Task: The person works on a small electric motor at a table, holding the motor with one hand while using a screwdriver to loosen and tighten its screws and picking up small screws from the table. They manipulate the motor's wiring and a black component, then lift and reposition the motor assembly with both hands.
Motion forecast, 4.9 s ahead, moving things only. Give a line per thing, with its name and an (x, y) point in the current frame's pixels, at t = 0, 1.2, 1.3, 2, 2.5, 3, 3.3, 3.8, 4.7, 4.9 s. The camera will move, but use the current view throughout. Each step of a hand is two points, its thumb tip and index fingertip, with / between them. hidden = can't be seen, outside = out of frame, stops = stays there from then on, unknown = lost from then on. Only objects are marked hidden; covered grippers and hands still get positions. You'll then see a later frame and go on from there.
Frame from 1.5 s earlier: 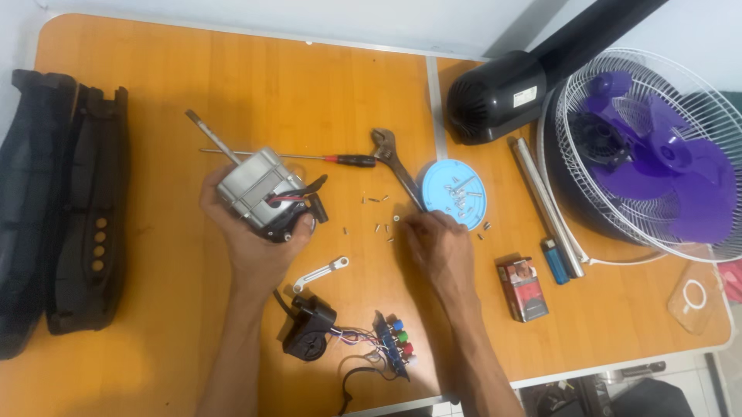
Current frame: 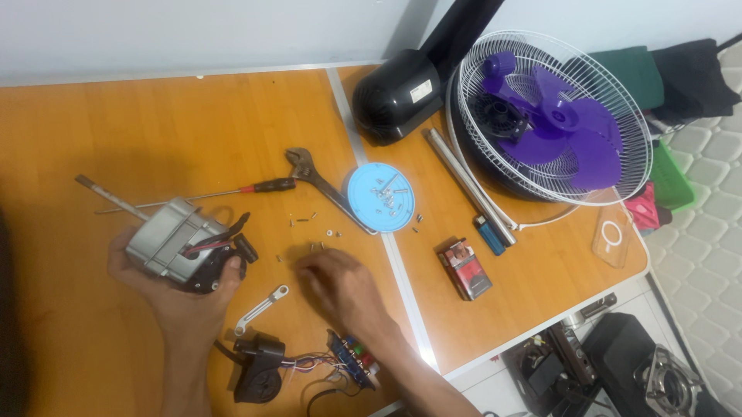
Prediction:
silver electric fan motor: (183, 243) (224, 229) (224, 229) (231, 229) (234, 225) (227, 222) (224, 221) (222, 224) stops
small screw: hidden (288, 236) (292, 237) (294, 231) (288, 233) hidden hidden hidden (278, 243) (274, 247)
left hand: (233, 259)/(143, 232) (269, 246)/(179, 212) (269, 246)/(180, 210) (275, 247)/(184, 209) (280, 246)/(190, 207) (272, 241)/(187, 206) (271, 248)/(182, 204) (271, 250)/(179, 205) (266, 245)/(167, 215) (266, 243)/(176, 210)
right hand: (303, 274)/(300, 265) (296, 242)/(298, 228) (299, 243)/(311, 223) (301, 241)/(314, 217) (294, 242)/(302, 218) (280, 247)/(264, 234) (277, 246)/(257, 234) (274, 249)/(270, 233) (281, 250)/(281, 238) (278, 249)/(278, 233)

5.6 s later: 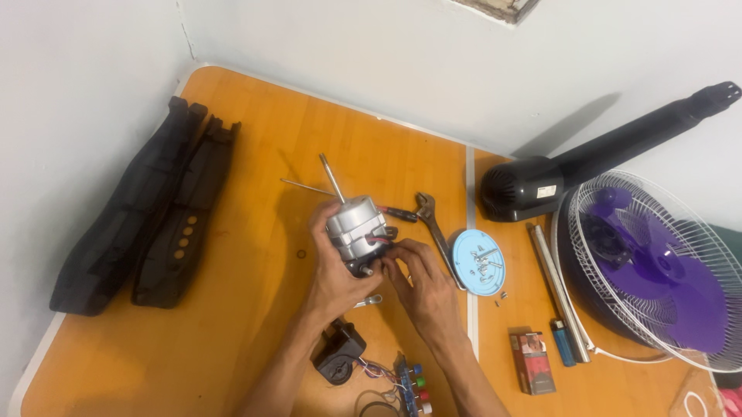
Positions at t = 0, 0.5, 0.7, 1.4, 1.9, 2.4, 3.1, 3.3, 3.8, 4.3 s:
silver electric fan motor: (358, 232) (363, 233) (359, 231) (342, 226) (319, 215) (328, 220) (333, 221) stops
red and black screwdriver: (385, 210) (385, 210) (385, 210) (385, 210) (395, 208) (520, 260) (504, 257) (503, 260) (502, 257) (493, 267)
left hand: (381, 260)/(342, 203) (378, 268)/(340, 205) (378, 266)/(342, 203) (372, 253)/(319, 200) (350, 238)/(294, 190) (357, 246)/(305, 195) (361, 248)/(309, 196) stops
right hand: (388, 260)/(394, 251) (396, 265)/(396, 253) (392, 267)/(390, 254) (399, 258)/(390, 248) (410, 221)/(414, 207) (573, 280)/(572, 244) (554, 272)/(550, 243) (555, 276)/(552, 245) (554, 273)/(547, 241) (540, 285)/(544, 246)

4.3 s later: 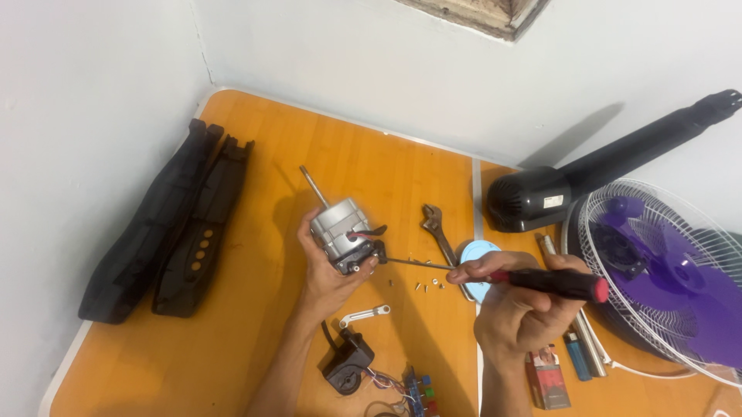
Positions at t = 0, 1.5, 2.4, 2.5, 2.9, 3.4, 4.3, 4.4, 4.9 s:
red and black screwdriver: (496, 276) (457, 227) (467, 238) (458, 234) (457, 242) (443, 248) (400, 266) (402, 270) (510, 214)
left hand: (372, 260)/(321, 210) (357, 254)/(306, 193) (350, 266)/(330, 202) (353, 266)/(333, 202) (350, 269)/(330, 204) (347, 269)/(330, 205) (341, 262)/(319, 196) (342, 264)/(321, 196) (350, 261)/(312, 200)
right hand: (544, 294)/(548, 256) (435, 230)/(543, 184) (483, 214)/(554, 182) (483, 216)/(534, 184) (463, 212)/(533, 189) (470, 237)/(510, 202) (366, 285)/(380, 255) (366, 282)/(378, 255) (489, 224)/(483, 193)

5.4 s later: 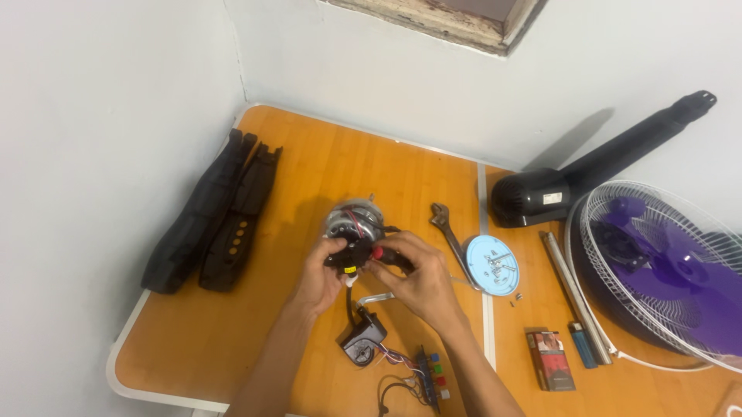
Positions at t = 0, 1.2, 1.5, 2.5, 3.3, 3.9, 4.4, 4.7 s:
red and black screwdriver: (403, 263) (407, 259) (405, 264) (419, 265) (562, 209) (483, 222) (481, 223) (431, 238)
left hand: (338, 241)/(355, 235) (341, 233)/(356, 230) (348, 240)/(338, 216) (378, 269)/(329, 199) (374, 271)/(321, 209) (376, 280)/(326, 209) (378, 281)/(327, 208) (380, 282)/(334, 210)
right hand: (369, 264)/(374, 245) (387, 255)/(385, 241) (375, 260)/(384, 248) (388, 269)/(391, 257) (608, 196)/(688, 160) (506, 215)/(552, 196) (506, 218)/(546, 198) (476, 237)/(505, 212)

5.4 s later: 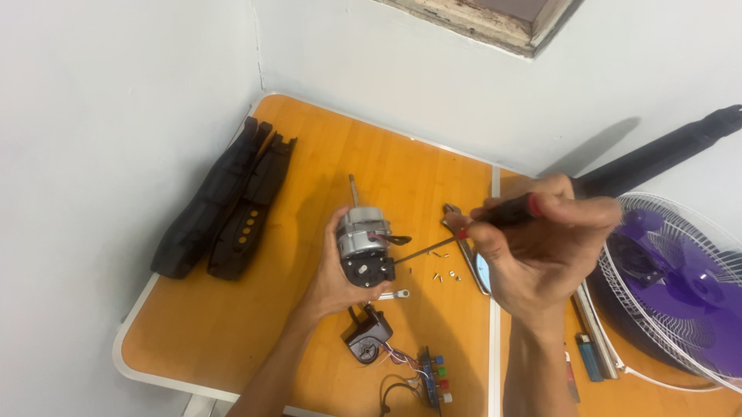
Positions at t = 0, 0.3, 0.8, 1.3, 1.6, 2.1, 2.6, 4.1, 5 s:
silver electric fan motor: (364, 241) (364, 243) (366, 241) (359, 238) (348, 233) (336, 221) (337, 216) (407, 211) (405, 214)
red and black screwdriver: (464, 233) (456, 233) (470, 229) hidden (496, 137) (370, 197) (374, 221) stops
left hand: (388, 286)/(346, 207) (389, 288)/(347, 209) (390, 283)/(348, 206) (387, 277)/(339, 207) (379, 269)/(324, 205) (372, 255)/(301, 198) (376, 238)/(309, 199) (329, 254)/(328, 235) (358, 249)/(359, 242)
right hand: (474, 236)/(536, 199) (471, 237)/(518, 208) (484, 226)/(535, 201) (442, 233)/(467, 203) (458, 214)/(445, 210) (403, 220)/(396, 209) (395, 229)/(395, 214) (429, 226)/(416, 223) (425, 226)/(412, 224)

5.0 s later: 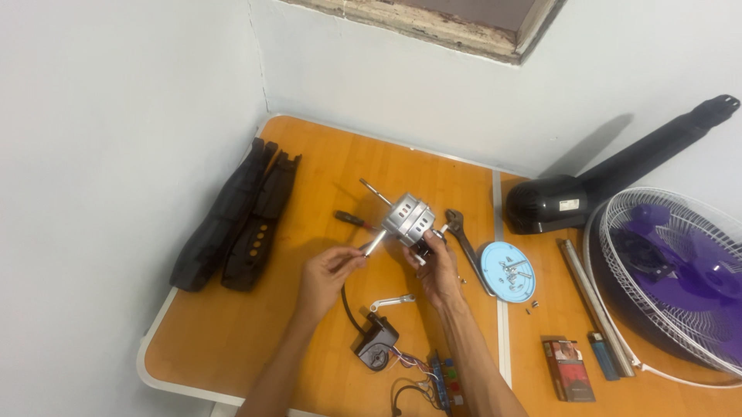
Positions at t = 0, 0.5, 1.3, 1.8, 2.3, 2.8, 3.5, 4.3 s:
silver electric fan motor: (409, 221) (400, 226) (399, 227) (371, 238) (341, 229) (334, 239) (360, 247) (359, 242)
left hand: (365, 258)/(365, 250) (370, 246)/(368, 238) (317, 227)/(334, 227) (384, 241)/(372, 217) (345, 228)/(342, 222) (310, 228)/(351, 237) (344, 221)/(361, 263) (358, 259)/(351, 221)
right hand: (429, 233)/(418, 232) (418, 242)/(411, 232) (426, 215)/(404, 213) (390, 216)/(393, 211) (397, 302)/(394, 291) (383, 254)/(380, 228) (344, 278)/(380, 223) (402, 264)/(410, 247)

